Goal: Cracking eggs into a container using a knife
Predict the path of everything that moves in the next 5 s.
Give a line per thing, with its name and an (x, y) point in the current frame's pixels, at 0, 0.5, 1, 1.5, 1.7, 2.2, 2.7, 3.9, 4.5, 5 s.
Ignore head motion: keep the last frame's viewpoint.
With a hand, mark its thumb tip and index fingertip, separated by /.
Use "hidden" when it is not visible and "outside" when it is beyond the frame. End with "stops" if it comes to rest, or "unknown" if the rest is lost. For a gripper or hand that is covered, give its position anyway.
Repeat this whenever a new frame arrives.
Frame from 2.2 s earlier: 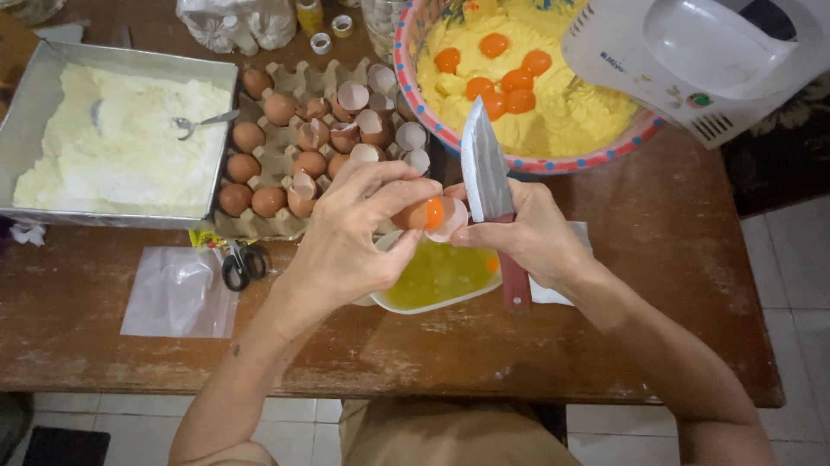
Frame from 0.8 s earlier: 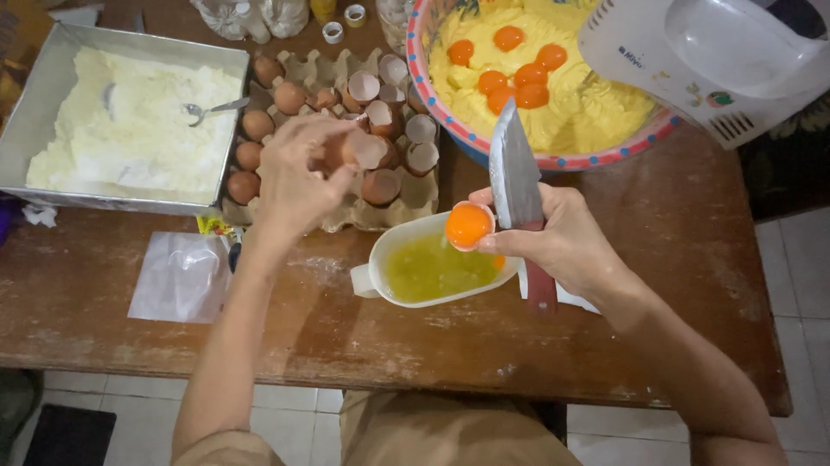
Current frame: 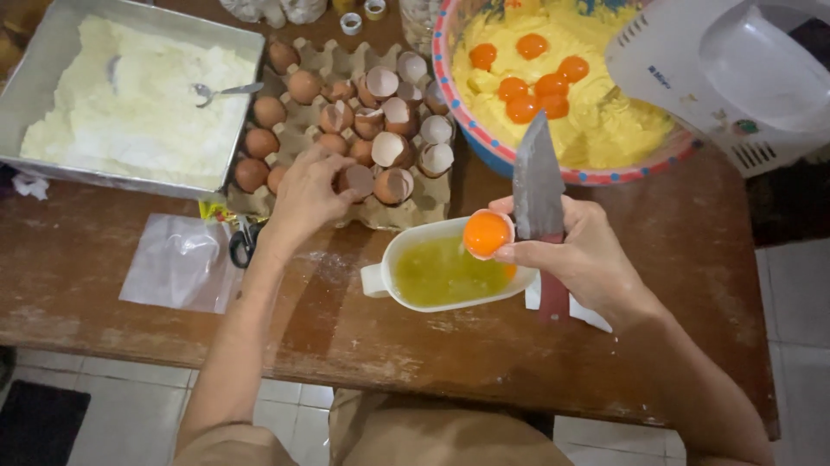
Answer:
knife with red handle: (542, 216) (545, 218) (542, 216) (535, 213) (535, 213) (542, 218) (540, 206) (499, 205) (545, 216) (548, 223)
small eggshell half, white inside: (488, 234) (493, 235) (490, 235) (484, 231) (483, 233) (489, 231) (486, 220) (463, 212) (493, 234) (501, 241)
deep brown eggshell half: (379, 85) (379, 85) (386, 79) (377, 60) (361, 63) (377, 141) (399, 178) (434, 218) (458, 225) (464, 229)
orange egg yolk: (485, 234) (490, 233) (488, 234) (481, 230) (480, 232) (487, 232) (484, 220) (442, 218) (449, 228) (452, 230)
left hand: (358, 195)/(353, 166) (394, 140)/(386, 126) (375, 70)/(365, 66) (374, 56)/(367, 56) (352, 63)/(361, 54) (388, 157)/(381, 109) (425, 211)/(409, 144) (450, 251)/(453, 195) (455, 259)/(461, 198) (457, 261)/(464, 203)
right hand: (493, 260)/(496, 210) (496, 258)/(499, 209) (498, 252)/(493, 217) (492, 248)/(488, 212) (490, 251)/(486, 214) (490, 255)/(495, 206) (487, 241)/(493, 194) (459, 237)/(472, 197) (495, 263)/(498, 218) (499, 262)/(501, 223)

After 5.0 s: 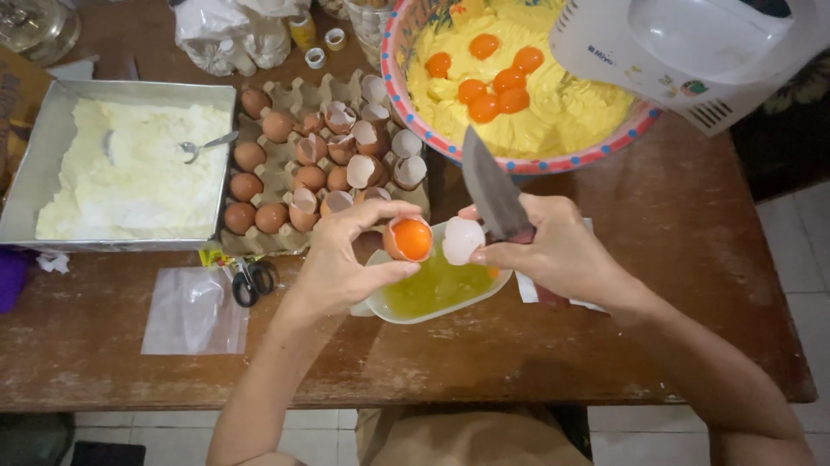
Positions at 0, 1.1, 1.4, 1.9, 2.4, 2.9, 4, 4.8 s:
knife with red handle: (506, 216) (495, 226) (510, 222) (521, 218) (491, 232) (485, 235) (513, 219) (579, 187)
small eggshell half, white inside: (463, 241) (457, 251) (467, 257) (479, 248) (459, 260) (454, 265) (469, 248) (530, 208)
deep brown eggshell half: (409, 238) (422, 247) (415, 242) (414, 247) (428, 253) (429, 253) (420, 246) hidden
orange egg yolk: (411, 238) (423, 247) (415, 244) (413, 248) (427, 255) (428, 255) (421, 245) (488, 45)
left hand: (421, 268)/(419, 210) (433, 277)/(429, 217) (428, 274)/(422, 209) (424, 279)/(422, 214) (440, 283)/(440, 223) (438, 283)/(438, 225) (431, 283)/(429, 218) (475, 11)/outside
right hand: (464, 262)/(461, 223) (465, 279)/(458, 240) (477, 277)/(469, 243) (486, 268)/(480, 233) (475, 275)/(470, 243) (464, 280)/(462, 251) (478, 273)/(472, 227) (536, 221)/(535, 184)

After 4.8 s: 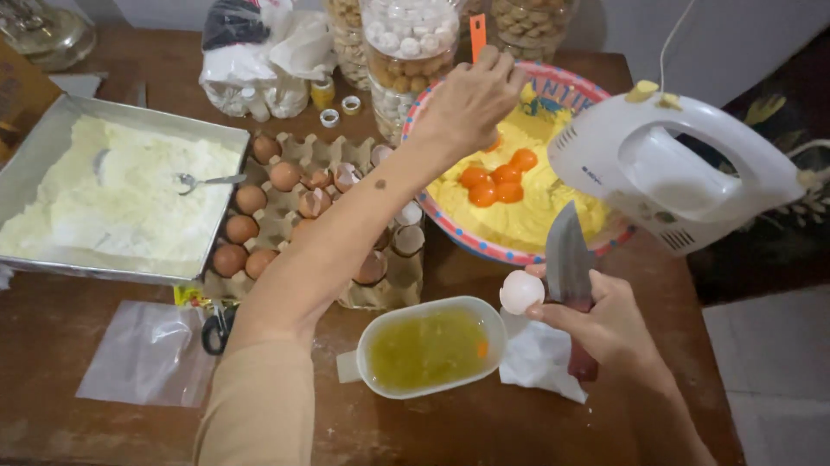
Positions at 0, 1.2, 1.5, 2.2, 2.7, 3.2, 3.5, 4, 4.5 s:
knife with red handle: (572, 285) (348, 210) (411, 205) (557, 265) (567, 280) (558, 306) (561, 314) (541, 315) (547, 306)
small eggshell half, white inside: (521, 293) (363, 228) stops
rounded brown eggshell: (284, 175) (284, 175) (284, 175) (290, 170) (280, 195) stops
whole brown egg: (259, 264) (259, 264) (259, 264) (259, 264) (259, 264) (262, 264) (264, 263) (267, 263) (303, 260)
left hand: (490, 117)/(506, 81) (335, 234)/(319, 216) (280, 223)/(269, 199) (286, 192)/(286, 169) (268, 213)/(268, 206) (274, 282)/(280, 248) (258, 286)/(276, 254) (240, 294)/(268, 254) (298, 270)/(301, 238)
right hand: (532, 311)/(531, 274) (353, 245)/(362, 226) (378, 246)/(389, 226) (519, 287)/(513, 263) (526, 307)/(527, 294) (529, 296)/(532, 282) (531, 304)/(539, 289) (513, 310)/(517, 304) (523, 308)/(537, 287)

